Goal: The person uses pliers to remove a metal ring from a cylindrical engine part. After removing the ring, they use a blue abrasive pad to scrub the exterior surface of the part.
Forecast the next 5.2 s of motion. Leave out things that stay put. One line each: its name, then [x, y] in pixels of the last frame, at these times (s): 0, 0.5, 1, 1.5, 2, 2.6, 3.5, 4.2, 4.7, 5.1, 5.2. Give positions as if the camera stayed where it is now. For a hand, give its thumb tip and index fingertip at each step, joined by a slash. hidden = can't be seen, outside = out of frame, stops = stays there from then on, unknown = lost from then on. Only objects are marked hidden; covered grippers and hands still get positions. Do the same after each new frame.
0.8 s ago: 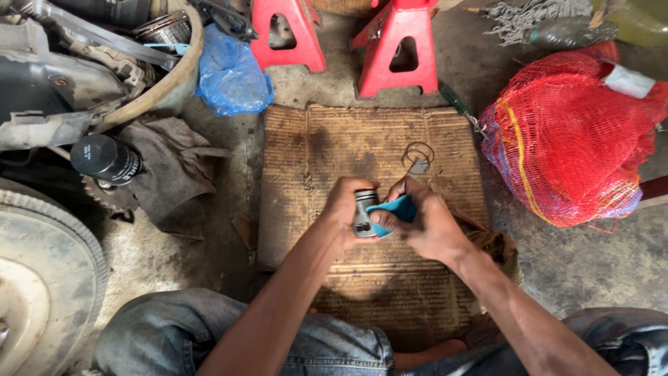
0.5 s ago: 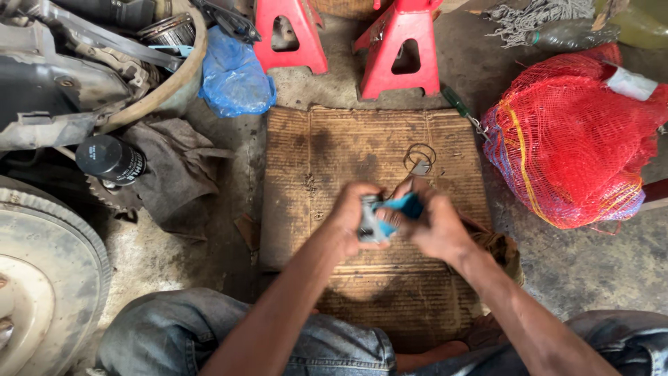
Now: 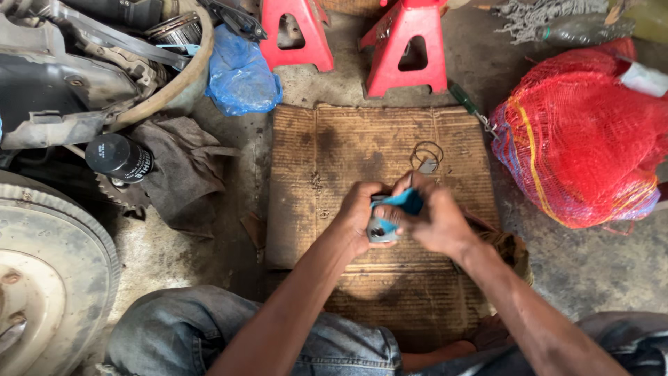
small silver engine piston: [382, 222] [379, 225] [383, 229] [367, 207] [361, 201] [367, 195] hidden [377, 214] [371, 203] [377, 214] [375, 211]
blue abrasive pad: [398, 208] [399, 201] [396, 201] [406, 189] [369, 204] hidden hidden [376, 180] [388, 202] hidden hidden
left hand: [386, 186]/[393, 200] [382, 188]/[388, 206] [387, 193]/[398, 201] [361, 172]/[365, 182] [350, 173]/[353, 187] [354, 172]/[348, 186] [373, 173]/[363, 188] [373, 183]/[368, 195] [361, 173]/[358, 188] [367, 180]/[364, 193] [364, 181]/[362, 193]
right hand: [381, 213]/[392, 203] [382, 208]/[396, 195] [385, 206]/[396, 196] [407, 183]/[414, 175] [384, 233]/[376, 185] [387, 200]/[369, 221] [398, 192]/[376, 206] [389, 182]/[373, 178] [367, 199]/[386, 185] [392, 187]/[383, 167] [392, 196]/[384, 174]

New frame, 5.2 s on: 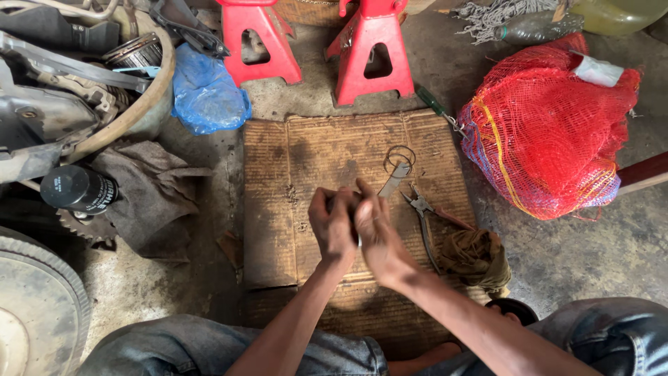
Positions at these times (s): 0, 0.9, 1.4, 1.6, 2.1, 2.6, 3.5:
right hand: [369, 205]/[363, 182] [374, 193]/[369, 169] [364, 222]/[371, 168] [372, 211]/[370, 161] [359, 237]/[364, 173] [352, 230]/[356, 168] [359, 176]/[364, 143]

